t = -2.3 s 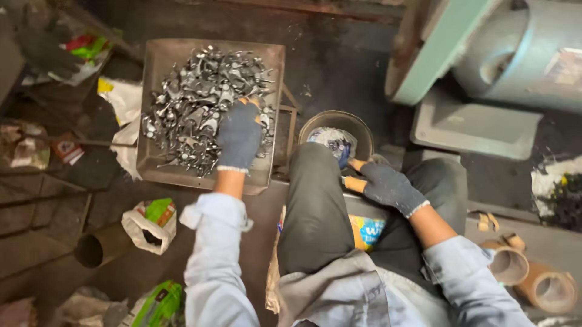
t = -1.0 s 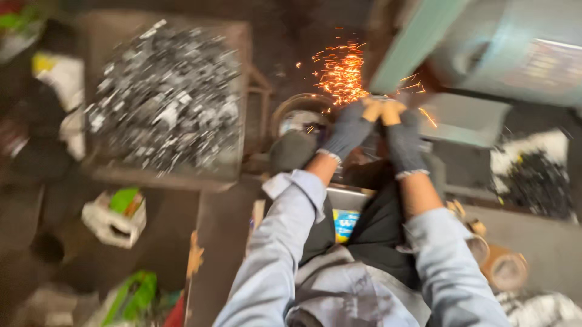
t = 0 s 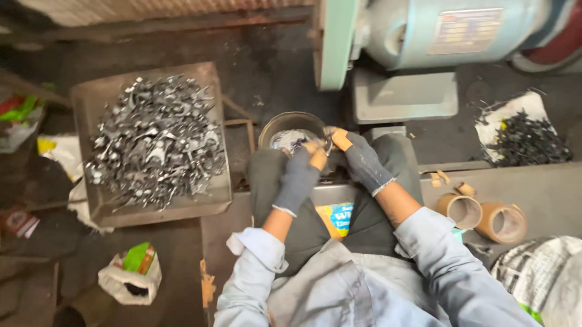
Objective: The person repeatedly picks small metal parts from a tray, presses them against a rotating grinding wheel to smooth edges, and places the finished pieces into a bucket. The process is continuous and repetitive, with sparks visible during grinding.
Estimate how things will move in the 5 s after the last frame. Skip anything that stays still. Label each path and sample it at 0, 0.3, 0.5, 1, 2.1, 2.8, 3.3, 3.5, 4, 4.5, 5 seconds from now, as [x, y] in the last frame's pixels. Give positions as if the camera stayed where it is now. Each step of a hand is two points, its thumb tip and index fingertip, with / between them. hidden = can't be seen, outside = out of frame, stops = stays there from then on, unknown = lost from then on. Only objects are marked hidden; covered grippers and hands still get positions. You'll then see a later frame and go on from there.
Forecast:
small forked metal part: [327, 138] [334, 120] [325, 97] [338, 95] hidden hidden hidden hidden hidden hidden hidden
small forked metal part: hidden hidden hidden hidden hidden [332, 143] [327, 97] [338, 97] hidden hidden hidden
small forked metal part: hidden hidden hidden hidden hidden hidden hidden hidden hidden [269, 105] [331, 101]
left hand: [324, 153]/[322, 142] [330, 130]/[330, 134] [326, 99]/[328, 98] [339, 102]/[335, 101] [213, 94]/[210, 94] [335, 145]/[327, 142] [326, 100]/[327, 101] [335, 100]/[337, 101] [214, 81]/[213, 84] [258, 115]/[252, 104] [329, 109]/[335, 112]
right hand: [336, 136]/[324, 133] [344, 127]/[333, 127] [332, 96]/[327, 108] [347, 101]/[345, 102] [310, 180]/[308, 160] [338, 131]/[328, 139] [333, 96]/[329, 110] [343, 96]/[337, 107] [323, 142]/[325, 128] [301, 145]/[304, 135] [339, 105]/[331, 108]

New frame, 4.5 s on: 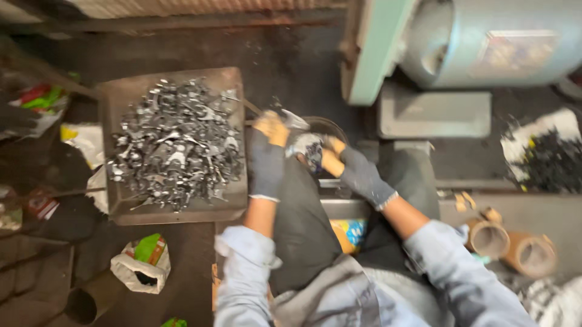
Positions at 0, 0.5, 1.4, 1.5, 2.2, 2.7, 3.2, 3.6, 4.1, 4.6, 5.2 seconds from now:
small forked metal part: [291, 118] [355, 118] hidden hidden hidden hidden hidden hidden hidden hidden hidden
small forked metal part: hidden hidden hidden hidden [353, 162] [353, 110] [364, 110] hidden hidden hidden hidden
small forked metal part: hidden hidden hidden hidden hidden hidden hidden hidden [340, 145] [351, 109] [351, 122]
left hand: [279, 128]/[274, 116] [353, 126]/[358, 129] [236, 88]/[236, 90] [232, 92]/[233, 90] [360, 183]/[349, 158] [353, 117]/[357, 119] [365, 116]/[366, 114] [234, 107]/[234, 104] [339, 150]/[334, 142] [351, 114]/[352, 113] [334, 128]/[326, 123]
right hand: [321, 161]/[324, 150] [363, 122]/[354, 125] [342, 166]/[342, 149] [329, 182]/[329, 162] [364, 154]/[354, 148] [360, 113]/[352, 122] [372, 114]/[364, 116] [337, 173]/[339, 152] [347, 153]/[342, 145] [357, 107]/[351, 119] [367, 128]/[374, 115]

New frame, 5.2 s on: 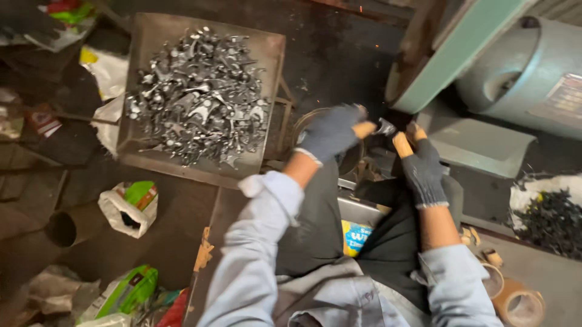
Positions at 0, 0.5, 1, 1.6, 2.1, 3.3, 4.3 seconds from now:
small forked metal part: hidden hidden [377, 155] [390, 121] hidden hidden hidden
small forked metal part: hidden hidden hidden hidden hidden [383, 161] [397, 119]
left hand: [366, 128]/[358, 121] [279, 92]/[271, 91] [375, 163]/[378, 165] [387, 127]/[387, 124] [306, 109]/[300, 109] [382, 170]/[385, 170] [392, 126]/[384, 120]
right hand: [399, 137]/[408, 126] [334, 177]/[339, 158] [392, 165]/[382, 151] [399, 125]/[387, 131] [378, 160]/[387, 145] [399, 163]/[392, 148] [407, 127]/[411, 119]

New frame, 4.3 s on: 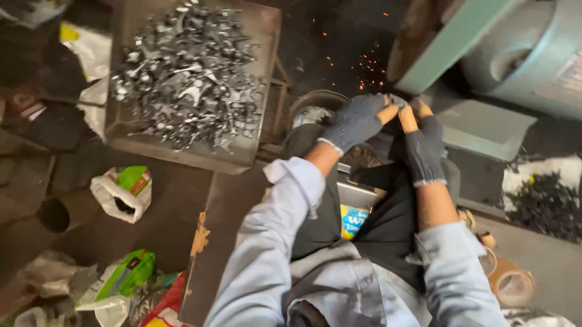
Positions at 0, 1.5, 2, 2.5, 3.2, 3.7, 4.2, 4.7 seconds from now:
small forked metal part: hidden hidden [362, 146] [391, 102] [392, 100] hidden hidden hidden
left hand: [391, 107]/[383, 101] [224, 93]/[222, 87] [357, 152]/[355, 135] [386, 111]/[388, 115] [383, 111]/[373, 109] [246, 95]/[244, 94] [248, 98]/[246, 93] [375, 136]/[373, 128]
right hand: [406, 108]/[410, 100] [334, 175]/[338, 156] [381, 144]/[369, 130] [400, 110]/[385, 112] [402, 111]/[408, 103] [339, 167]/[347, 146] [341, 170]/[346, 151] [394, 137]/[383, 128]

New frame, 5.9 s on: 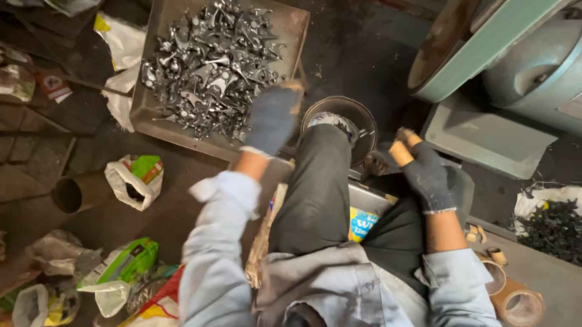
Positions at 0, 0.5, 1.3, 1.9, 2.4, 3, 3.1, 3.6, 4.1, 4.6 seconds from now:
small forked metal part: hidden [306, 102] [407, 128] [414, 112] hidden hidden hidden hidden hidden hidden
small forked metal part: hidden hidden hidden hidden hidden hidden hidden hidden [394, 148] [411, 111]
left hand: [298, 95]/[297, 95] [313, 115]/[311, 108] [403, 135]/[399, 141] [412, 117]/[410, 116] [275, 103]/[277, 97] [277, 99]/[274, 99] [270, 91]/[271, 88] [275, 91]/[274, 81] [385, 149]/[385, 140] [404, 120]/[407, 121]
right hand: [394, 148]/[402, 133] [352, 162]/[359, 139] [416, 140]/[413, 135] [424, 115]/[411, 122] [392, 153]/[400, 138] [350, 186]/[357, 168] [349, 185]/[357, 170] [346, 180]/[350, 159] [398, 156]/[395, 145] [421, 121]/[408, 128]

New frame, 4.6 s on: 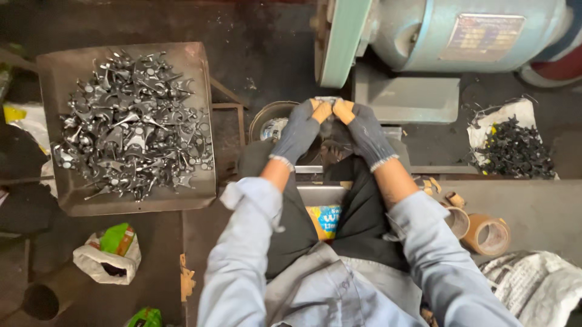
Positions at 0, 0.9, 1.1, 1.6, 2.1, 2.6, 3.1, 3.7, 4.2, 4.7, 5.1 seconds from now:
small forked metal part: [327, 99] [342, 138] [333, 140] [331, 148] [333, 157] hidden hidden hidden hidden hidden hidden
small forked metal part: hidden hidden hidden hidden hidden hidden [207, 143] [333, 149] [340, 154] [332, 100] [327, 98]
left hand: [325, 109]/[329, 109] [334, 145]/[337, 131] [326, 148]/[328, 133] [326, 152]/[326, 134] [326, 161]/[326, 143] [292, 144]/[275, 120] [222, 146]/[211, 145] [329, 162]/[327, 147] [337, 162]/[334, 149] [332, 112]/[333, 112] [325, 104]/[325, 101]
right hand: [338, 105]/[331, 115] [346, 142]/[349, 118] [337, 145]/[338, 120] [335, 157]/[341, 132] [335, 166]/[344, 141] [322, 151]/[332, 127] [298, 177]/[298, 150] [339, 156]/[334, 133] [346, 164]/[343, 147] [341, 106]/[330, 109] [335, 100]/[329, 108]

